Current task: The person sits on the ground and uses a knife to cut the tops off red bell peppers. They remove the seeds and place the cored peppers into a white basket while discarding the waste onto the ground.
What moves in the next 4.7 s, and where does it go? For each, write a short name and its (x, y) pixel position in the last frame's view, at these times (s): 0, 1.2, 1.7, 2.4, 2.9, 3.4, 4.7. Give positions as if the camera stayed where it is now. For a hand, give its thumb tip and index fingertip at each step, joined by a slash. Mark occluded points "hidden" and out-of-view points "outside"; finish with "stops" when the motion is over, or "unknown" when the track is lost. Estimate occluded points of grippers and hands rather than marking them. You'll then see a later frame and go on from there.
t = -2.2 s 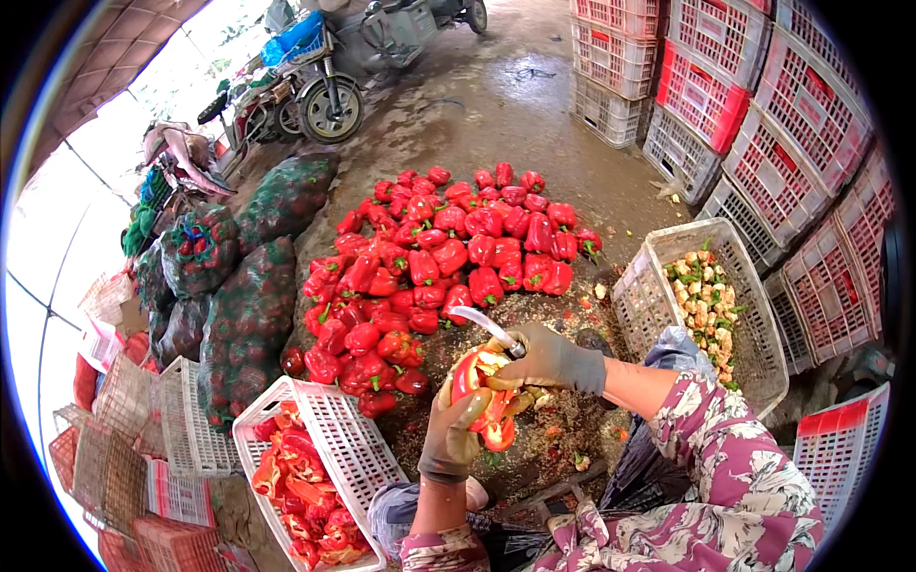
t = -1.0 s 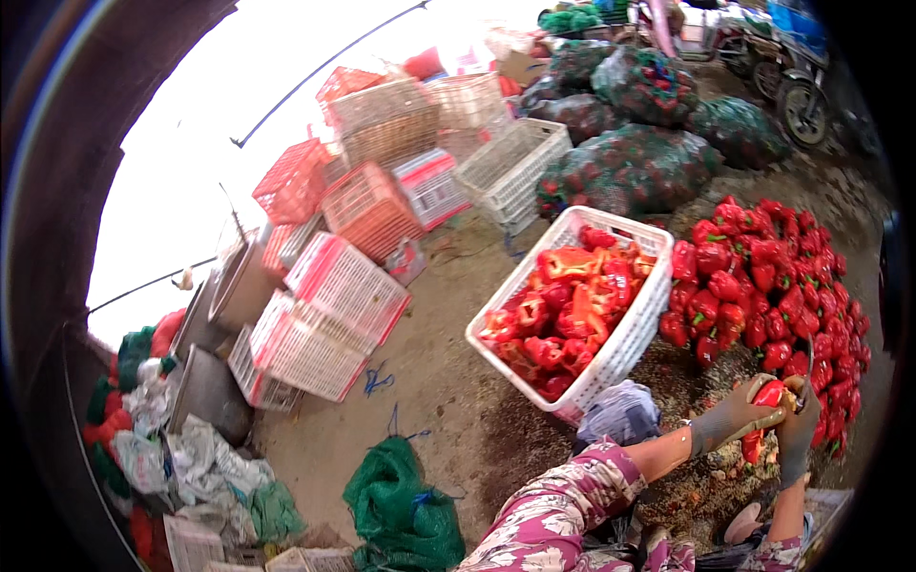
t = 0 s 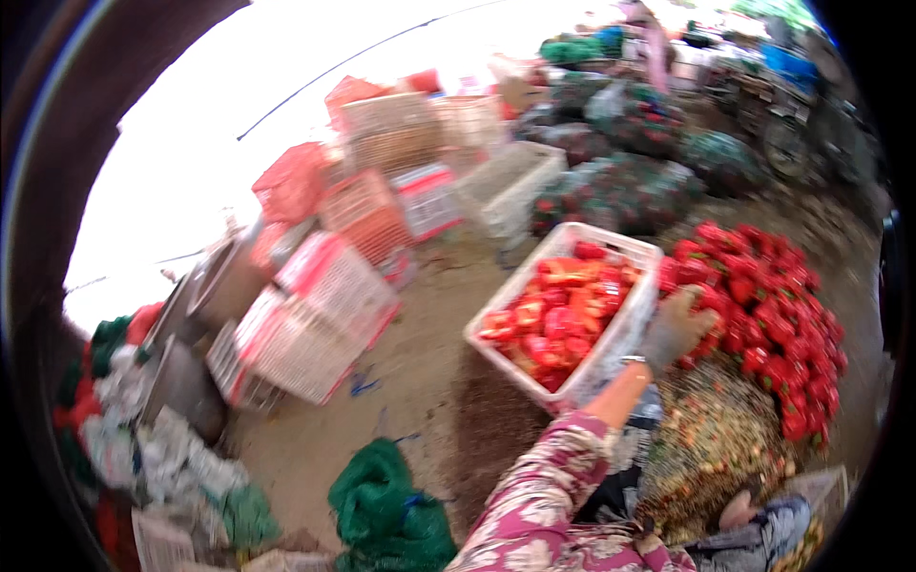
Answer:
left hand: (701, 317)/(692, 297) (715, 305)/(715, 312) (716, 310)/(716, 314) (731, 327)/(711, 311) (754, 318)/(727, 282) (758, 330)/(744, 300) (745, 313)/(724, 288)

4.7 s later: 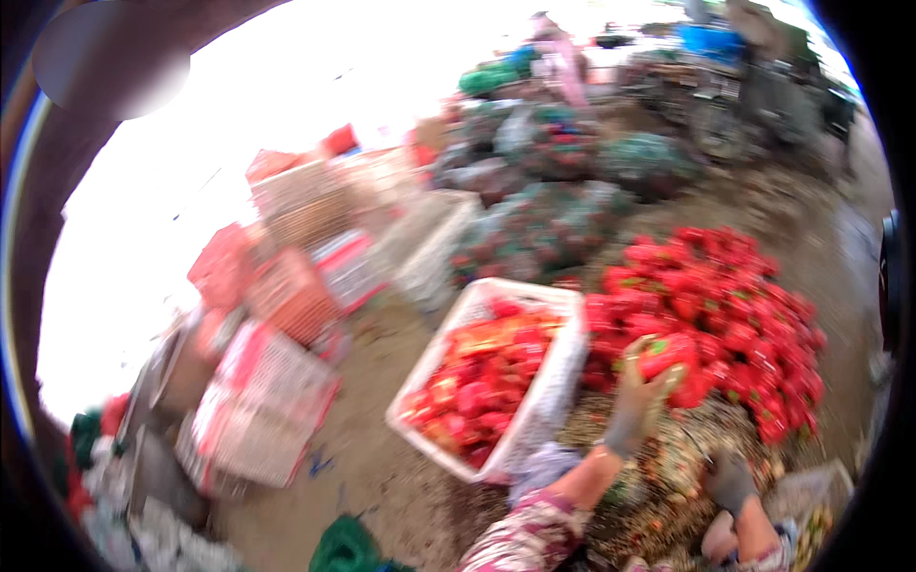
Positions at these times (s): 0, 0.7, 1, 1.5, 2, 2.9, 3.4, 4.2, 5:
curved knife: hidden (741, 380) (750, 373) (741, 378) (732, 376) (733, 382) (722, 417) (604, 393) (738, 408)
red bell pepper: (673, 368) (705, 424) (707, 428) (705, 428) (689, 422) (688, 423) (626, 386) (610, 418) (694, 459)
left hand: (675, 371)/(647, 341) (698, 428)/(693, 390) (703, 428)/(699, 389) (710, 416)/(686, 384) (689, 404)/(685, 386) (668, 393)/(673, 381) (590, 359)/(622, 358) (619, 419)/(622, 392) (707, 458)/(715, 440)
right hand: (699, 469)/(704, 460) (716, 422)/(722, 388) (727, 418)/(726, 391) (720, 414)/(720, 389) (700, 420)/(700, 389) (709, 421)/(709, 395) (696, 424)/(699, 402) (619, 421)/(617, 372) (711, 450)/(714, 429)

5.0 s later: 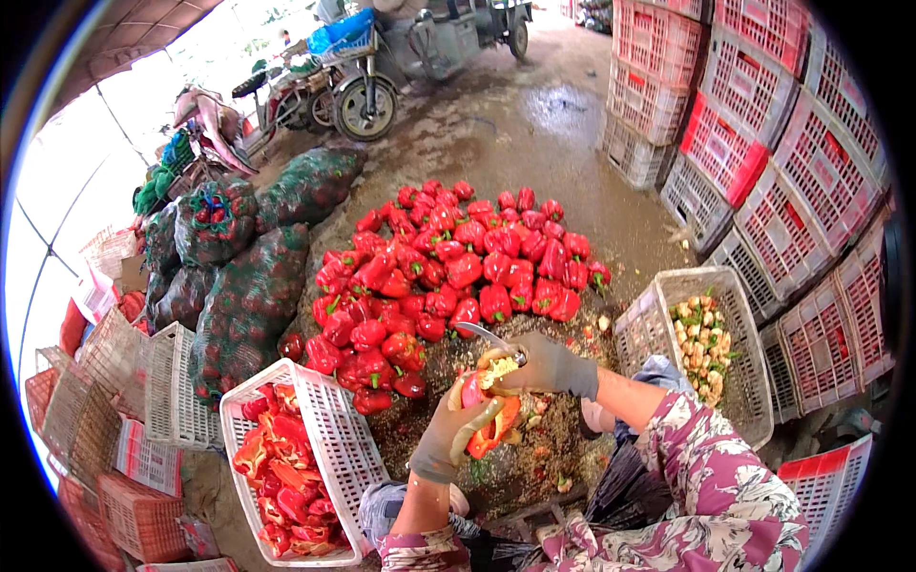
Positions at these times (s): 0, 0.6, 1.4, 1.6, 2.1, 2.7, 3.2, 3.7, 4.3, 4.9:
curved knife: (492, 339) (491, 352) (449, 378) (471, 369) (502, 290) (478, 352) (678, 275) (560, 288) (554, 293) (502, 339)
red bell pepper: (488, 409) (482, 411) (474, 418) (493, 415) (274, 417) hidden hidden hidden hidden hidden
red bell pepper: (564, 305) (564, 305) (564, 305) (564, 305) (564, 305) (564, 305) (564, 305) (564, 305) (571, 306) (454, 375)
pale pepper core: (501, 369) (500, 376) (495, 357) (495, 354) (492, 342) (485, 388) hidden hidden hidden hidden
left hand: (497, 401)/(496, 378) (488, 397)/(496, 390) (447, 385)/(486, 380) (481, 379)/(500, 383) (329, 397)/(278, 393) (462, 382)/(475, 377) (417, 387)/(426, 388) (401, 401)/(407, 396) (408, 391)/(412, 388) (463, 406)/(417, 361)
right hand: (496, 392)/(486, 371) (496, 387)/(489, 356) (476, 399)/(475, 370) (490, 388)/(491, 368) (494, 318)/(479, 328) (481, 403)/(466, 370) (679, 287)/(688, 259) (550, 303)/(568, 293) (541, 310)/(561, 292) (483, 359)/(482, 363)

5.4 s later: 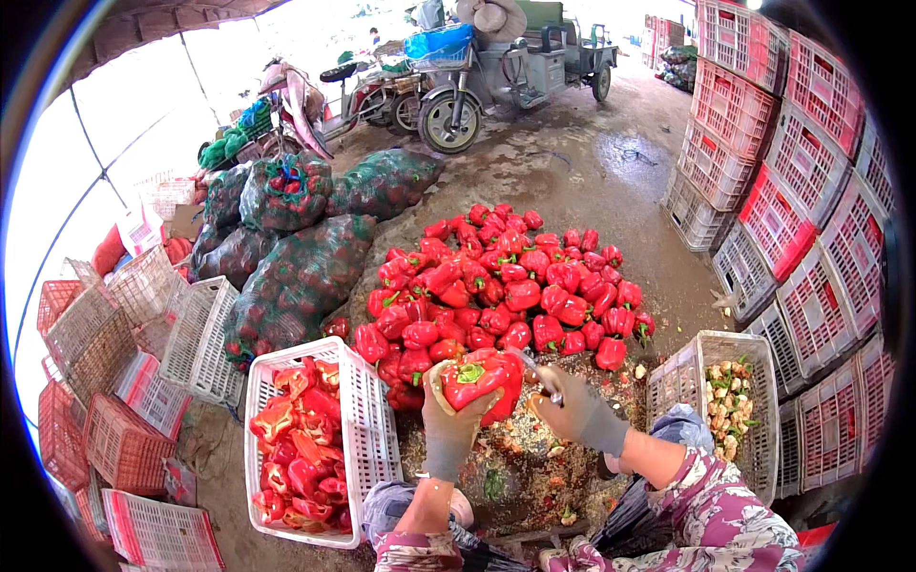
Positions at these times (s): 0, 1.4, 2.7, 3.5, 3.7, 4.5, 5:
curved knife: (534, 368) (558, 408) (570, 347) (599, 322) (606, 314) (460, 300) (294, 410)
red bell pepper: (482, 385) (466, 368) (533, 415) (519, 397) (491, 387) (283, 466) (293, 447)
pale pepper core: hidden hidden hidden (485, 367) (453, 358) (259, 473) (280, 422)
left hand: (500, 391)/(452, 361) (453, 372)/(435, 358) (508, 395)/(507, 381) (468, 385)/(477, 376) (439, 376)/(449, 364) (282, 457)/(270, 458) (277, 442)/(288, 430)
right hand: (534, 400)/(534, 380) (554, 418)/(557, 405) (550, 390)/(546, 372) (568, 370)/(569, 356) (569, 354)/(571, 338) (420, 331)/(429, 322) (305, 426)/(276, 394)

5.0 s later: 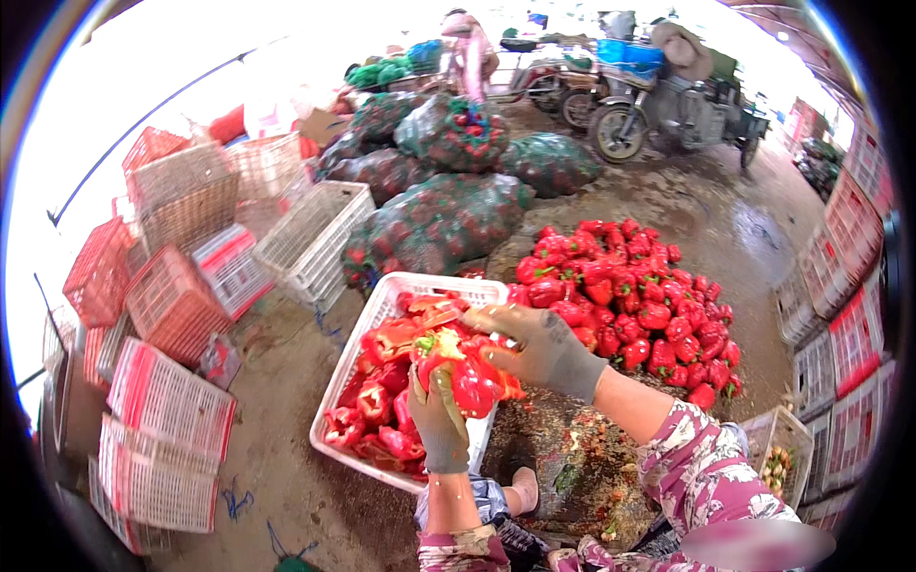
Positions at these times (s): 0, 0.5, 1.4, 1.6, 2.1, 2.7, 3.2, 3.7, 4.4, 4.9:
curved knife: (487, 336) (571, 352) (697, 319) (702, 326) (772, 353) (752, 386) (697, 401) (684, 420) (688, 360) (670, 396)
red bell pepper: (464, 375) (575, 426) (580, 381) (478, 329) hidden hidden hidden hidden hidden hidden
red bell pepper: (701, 398) (701, 398) (701, 398) (701, 398) (701, 398) (701, 398) (686, 409) (667, 423) (658, 378) (655, 365)
pale pepper core: (442, 345) (576, 376) (677, 354) (678, 361) (744, 386) hidden hidden hidden hidden hidden
left hand: (434, 365)/(440, 356) (557, 382)/(559, 377) (577, 354)/(556, 351) (505, 336)/(459, 325) (597, 363)/(578, 347) (617, 378)/(611, 363) (617, 400)/(611, 378) (620, 400)/(612, 379) (667, 400)/(656, 353) (669, 395)/(666, 345)
right hand: (490, 356)/(473, 313) (579, 399)/(558, 364) (674, 357)/(673, 336) (679, 358)/(678, 340) (750, 390)/(743, 365) (749, 396)/(751, 396) (683, 408)/(703, 403) (667, 419)/(682, 424) (671, 402)/(676, 345) (671, 416)/(671, 397)

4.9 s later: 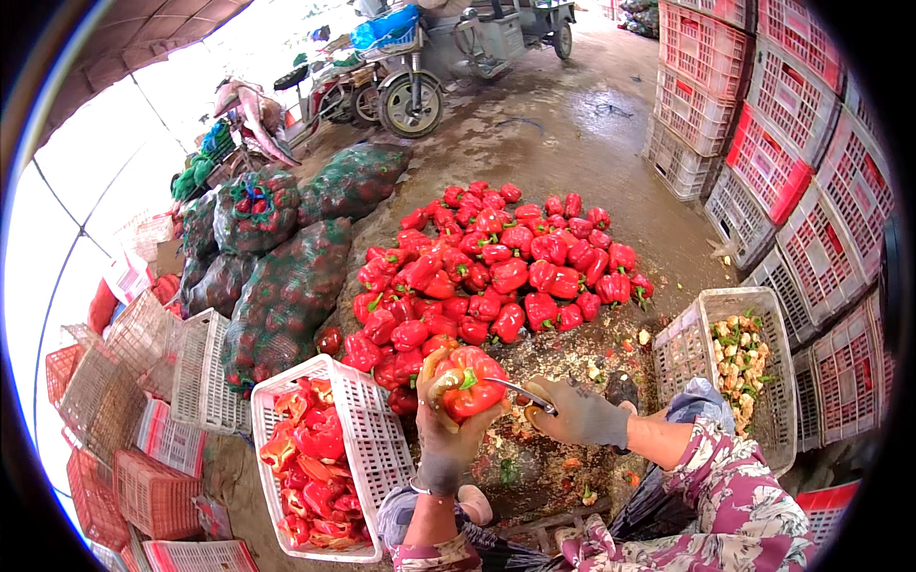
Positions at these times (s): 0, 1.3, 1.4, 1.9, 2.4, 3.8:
curved knife: (522, 392) (522, 372) (526, 369) (557, 328) (536, 335) (443, 405)
red bell pepper: (469, 383) (512, 417) (514, 417) (511, 409) (489, 406) (461, 451)
left hand: (504, 407)/(456, 369) (511, 412)/(499, 388) (515, 416)/(502, 391) (476, 401)/(482, 379) (442, 384)/(443, 375) (425, 424)/(468, 408)
right hand: (531, 414)/(528, 389) (524, 433)/(508, 385) (527, 432)/(513, 383) (538, 397)/(532, 378) (517, 409)/(514, 374) (465, 442)/(450, 412)

